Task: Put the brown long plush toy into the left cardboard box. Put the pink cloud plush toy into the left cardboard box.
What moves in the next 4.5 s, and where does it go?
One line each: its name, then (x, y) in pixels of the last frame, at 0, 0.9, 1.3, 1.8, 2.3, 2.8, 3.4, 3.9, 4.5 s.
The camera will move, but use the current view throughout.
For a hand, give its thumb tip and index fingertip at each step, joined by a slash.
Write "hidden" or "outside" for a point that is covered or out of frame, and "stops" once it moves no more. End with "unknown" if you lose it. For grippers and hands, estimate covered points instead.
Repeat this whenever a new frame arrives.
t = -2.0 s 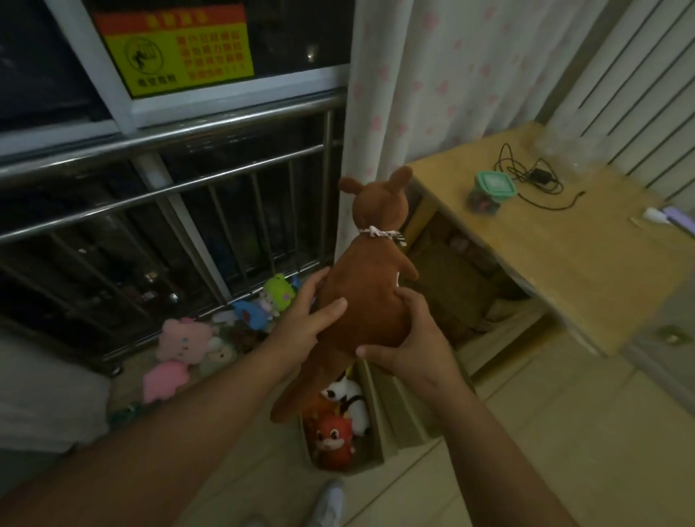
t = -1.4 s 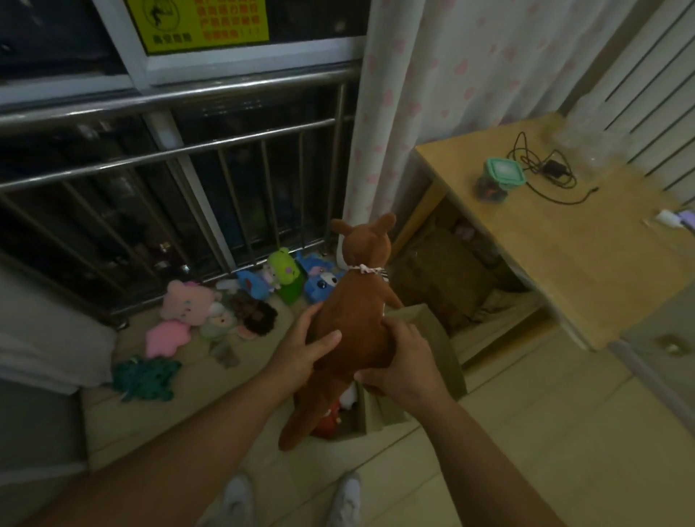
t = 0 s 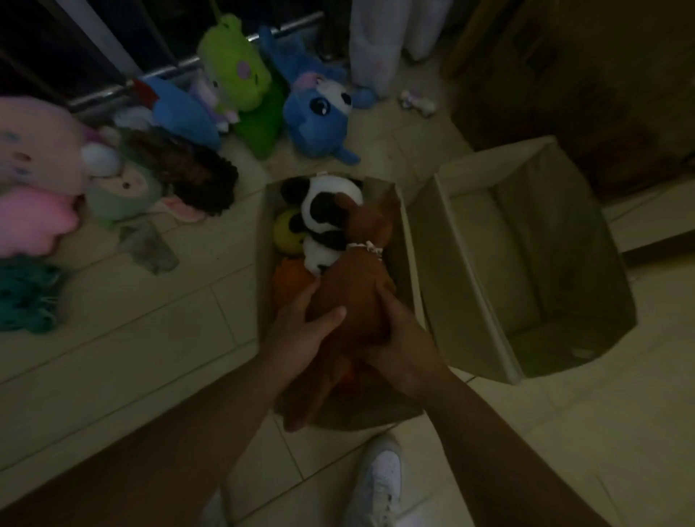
brown kangaroo plush: (350, 301) (370, 294) stops
left hand: (349, 302)/(331, 273) (343, 315)/(333, 282) (226, 74)/outside unknown
right hand: (347, 349)/(377, 277) (399, 307)/(394, 300) (380, 91)/(385, 17) unknown

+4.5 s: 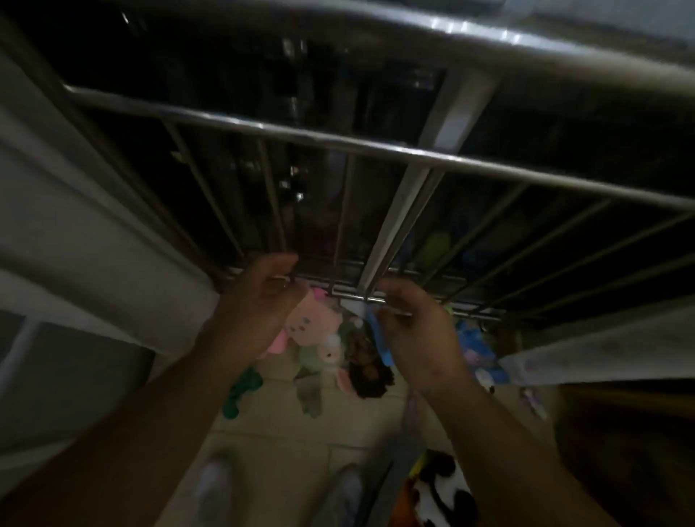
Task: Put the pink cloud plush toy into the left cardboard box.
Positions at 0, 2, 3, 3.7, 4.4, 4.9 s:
pale pink cloud plush with ears: (312, 319) (337, 284) hidden hidden hidden hidden
left hand: (309, 283)/(302, 258) (329, 303)/(304, 260) unknown
right hand: (380, 311)/(376, 286) (349, 314)/(366, 284) unknown

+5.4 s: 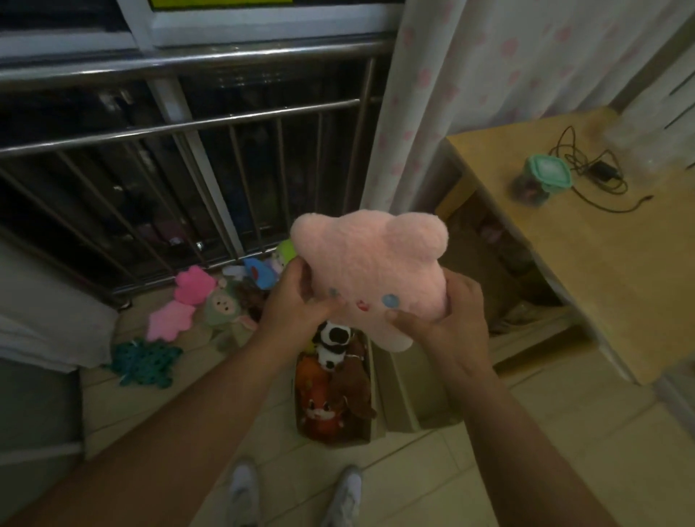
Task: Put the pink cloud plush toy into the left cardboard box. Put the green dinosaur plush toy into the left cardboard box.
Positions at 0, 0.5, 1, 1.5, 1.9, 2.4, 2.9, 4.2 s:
pale pink cloud plush with ears: (371, 274) (344, 316) (327, 352) (315, 357) stops
left hand: (348, 296)/(323, 252) (328, 331)/(314, 305) (317, 357)/(310, 341) (313, 367)/(306, 353) (307, 366)/(305, 351) (308, 353)/(306, 341) (303, 297)/(296, 278) outside
right hand: (386, 310)/(424, 267) (353, 337)/(384, 310) (331, 363)/(349, 349) (319, 371)/(327, 359) (317, 367)/(326, 355) (327, 358)/(330, 349) (334, 294)/(337, 280) (137, 109)/(149, 14)

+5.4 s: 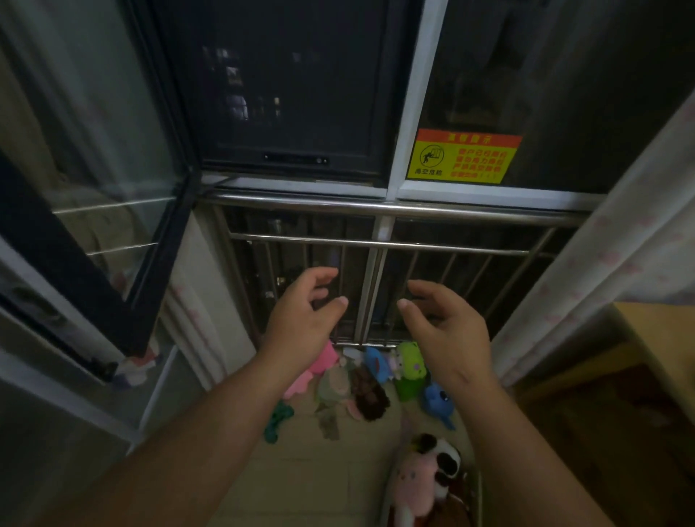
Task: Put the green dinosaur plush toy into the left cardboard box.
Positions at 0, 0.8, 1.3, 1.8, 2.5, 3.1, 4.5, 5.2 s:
green plush with a cream face: (335, 382) (335, 382) (335, 382) (338, 377) (334, 364) (374, 302) (525, 382) outside
left hand: (344, 295)/(340, 268) (348, 318)/(347, 308) (326, 377)/(325, 369) (333, 379)/(329, 375) (330, 361)/(319, 358) (362, 306)/(352, 299) (470, 410)/(445, 343) outside/(651, 441)
right hand: (401, 302)/(407, 280) (361, 323)/(360, 317) (340, 380)/(343, 373) (337, 384)/(350, 384) (333, 367)/(338, 371) (375, 308)/(384, 306) (513, 421)/(563, 396) outside

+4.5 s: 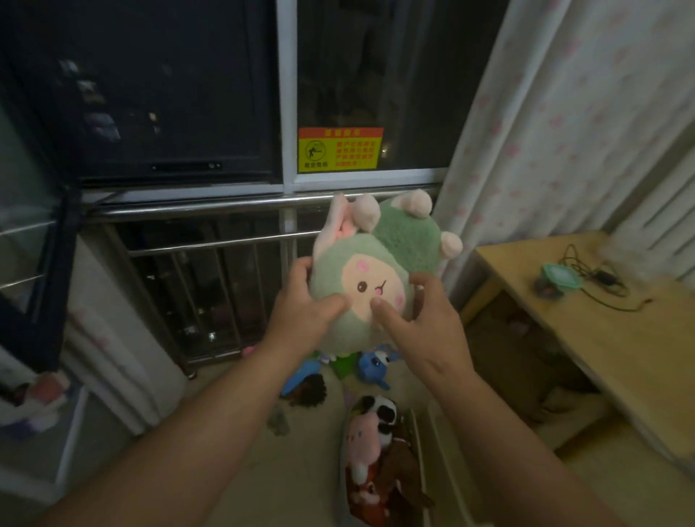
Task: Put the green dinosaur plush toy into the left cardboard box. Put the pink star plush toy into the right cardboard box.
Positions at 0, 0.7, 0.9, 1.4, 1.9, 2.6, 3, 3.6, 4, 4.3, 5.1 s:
green plush with a cream face: (377, 272) (515, 309) (511, 323) (450, 377) (398, 450) (389, 488) (389, 483) (391, 479) (391, 479) (391, 479) hidden
left hand: (349, 301)/(330, 268) (485, 341)/(456, 292) (483, 352)/(452, 306) (422, 398)/(412, 363) (381, 467)/(373, 442) (368, 499)/(363, 470) (367, 495)/(361, 467) (384, 445)/(373, 423) (381, 369)/(371, 348) (391, 314)/(379, 287) (355, 254)/(341, 209)
right hand: (376, 299)/(404, 278) (513, 342)/(534, 312) (508, 352)/(528, 324) (443, 398)/(461, 388) (396, 469)/(409, 465) (387, 500)/(392, 504) (391, 495)/(392, 505) (393, 439)/(393, 444) (401, 362)/(402, 364) (419, 304)/(419, 305) (406, 236)/(405, 232)

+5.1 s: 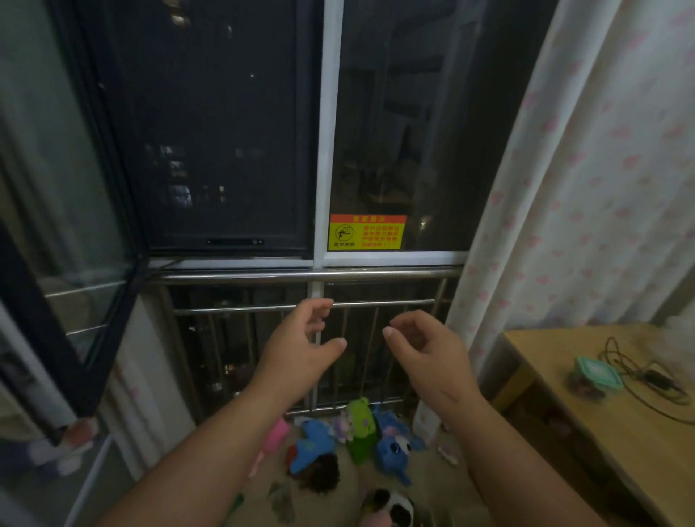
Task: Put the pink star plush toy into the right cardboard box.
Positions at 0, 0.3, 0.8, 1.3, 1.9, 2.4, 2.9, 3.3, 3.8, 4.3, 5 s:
light pink star plush: (256, 462) (256, 462) (256, 462) (256, 462) (256, 462) (256, 462) (241, 460) (248, 442) (274, 387) (299, 330) (313, 307)
left hand: (345, 339)/(335, 300) (309, 339)/(303, 303) (273, 328)/(266, 299) (279, 308)/(273, 291) (259, 404)/(258, 394) (243, 449)/(239, 439) (247, 454)/(238, 444) (253, 436)/(244, 429) (277, 381)/(267, 373) (298, 330)/(283, 312) (308, 308)/(296, 274)
right hand: (388, 328)/(389, 324) (350, 334)/(353, 332) (299, 321)/(304, 316) (298, 310)/(300, 310) (269, 409)/(270, 403) (251, 457)/(253, 453) (244, 459)/(255, 449) (251, 442)/(262, 432) (276, 386)/(287, 373) (302, 328)/(313, 311) (323, 307)/(342, 282)

